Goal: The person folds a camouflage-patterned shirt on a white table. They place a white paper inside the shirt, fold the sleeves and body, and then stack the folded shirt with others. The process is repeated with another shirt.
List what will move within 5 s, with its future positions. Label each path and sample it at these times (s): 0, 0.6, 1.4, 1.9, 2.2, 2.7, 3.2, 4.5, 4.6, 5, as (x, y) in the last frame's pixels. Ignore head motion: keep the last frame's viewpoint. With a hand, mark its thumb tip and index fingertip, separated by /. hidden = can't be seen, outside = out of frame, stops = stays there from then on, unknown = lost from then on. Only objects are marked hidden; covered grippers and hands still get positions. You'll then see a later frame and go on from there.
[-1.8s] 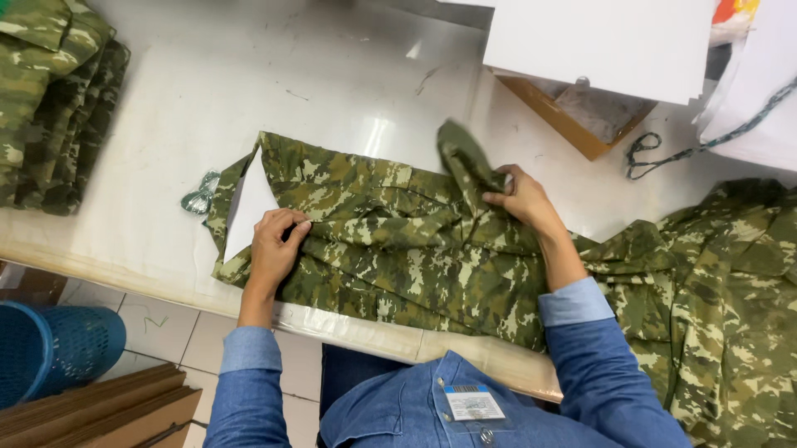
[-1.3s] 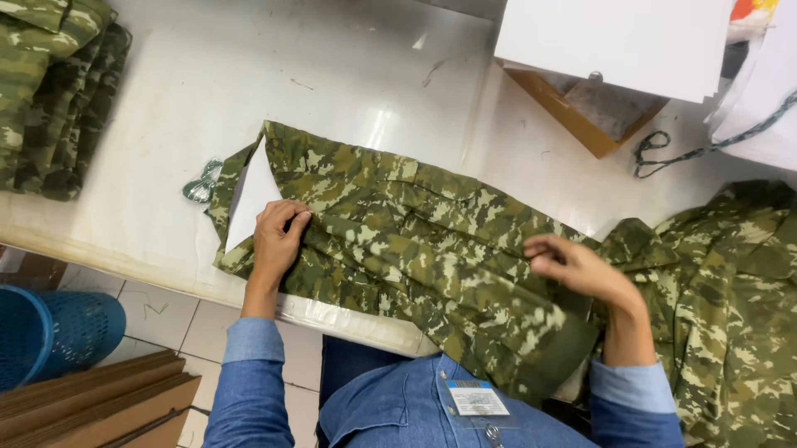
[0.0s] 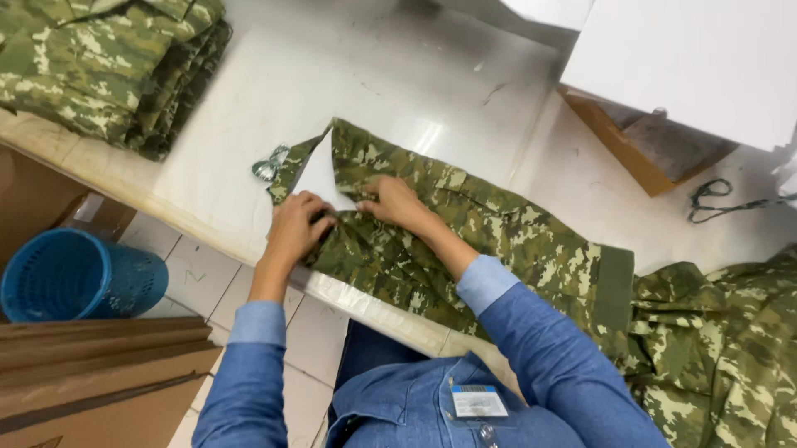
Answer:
camouflage shirt with white paper insert: (442, 243) (451, 248) (455, 254) (444, 250) (440, 246) (431, 243) (439, 250) (437, 246) (443, 250) (451, 244)
left hand: (333, 237)/(337, 219) (344, 210)/(333, 210) (353, 216)/(351, 212) (352, 214)/(350, 207) (347, 220)/(333, 205) (342, 219)/(325, 211) (330, 219)/(318, 208) (407, 226)/(391, 224) stops
right hand: (358, 223)/(369, 214) (360, 256)/(360, 220) (599, 133)/(631, 142) (527, 138)/(536, 132) (345, 200)/(345, 200) (348, 207)/(343, 209) (426, 236)/(410, 211) (701, 294)/(696, 298) (670, 291)/(675, 314) (653, 255)/(673, 254)

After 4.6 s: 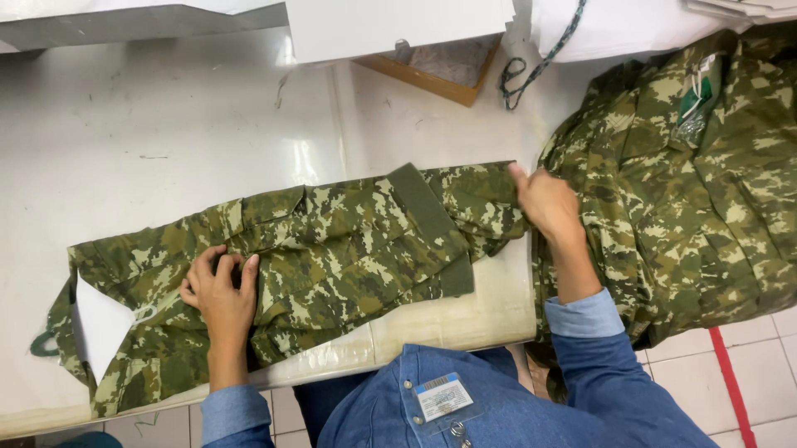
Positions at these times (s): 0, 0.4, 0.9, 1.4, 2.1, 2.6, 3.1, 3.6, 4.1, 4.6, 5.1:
camouflage shirt with white paper insert: (305, 268) (313, 255) (304, 267) (299, 259) (298, 259) (300, 267) (369, 215) (332, 188) (376, 259) (377, 253) (370, 252)
left hand: (257, 266)/(243, 274) (255, 267)/(245, 272) (249, 266)/(239, 270) (422, 289)/(432, 248) (437, 250)/(434, 231) (330, 258)/(307, 232) (284, 286)/(310, 270) (296, 307)/(305, 310) (278, 222)/(283, 211) (295, 152)/(296, 163) (287, 210)/(282, 220)
right hand: (513, 180)/(531, 194) (489, 153)/(503, 144) (465, 204)/(475, 197) (495, 227)/(505, 226) (457, 231)/(453, 203) (471, 206)/(486, 202) (369, 139)/(407, 110) (413, 220)/(431, 213) (380, 179)/(395, 178) (390, 169)/(385, 167) (384, 168)/(388, 163)

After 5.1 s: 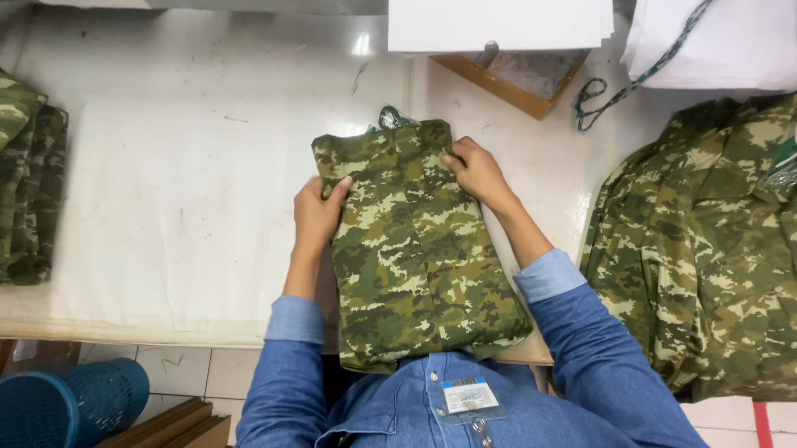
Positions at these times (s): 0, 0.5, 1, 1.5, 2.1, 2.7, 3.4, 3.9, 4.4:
camouflage shirt with white paper insert: (417, 249) (420, 253) (420, 254) (424, 257) (384, 195) (371, 192) (370, 185) (370, 190) (375, 196)
left hand: (350, 194)/(342, 203) (357, 188)/(349, 193) (336, 193)/(328, 152) (362, 200)/(364, 188) (432, 251)/(438, 210) (361, 243)/(363, 237) (357, 244)/(369, 238) (345, 277)/(341, 276) (341, 294)/(345, 295)
right hand: (446, 170)/(451, 166) (448, 170)/(449, 131) (455, 191)/(437, 164) (467, 183)/(459, 172) (391, 320)/(382, 308) (401, 226)/(396, 229) (381, 280)/(384, 274) (458, 248)/(467, 223) (461, 247)/(467, 238)

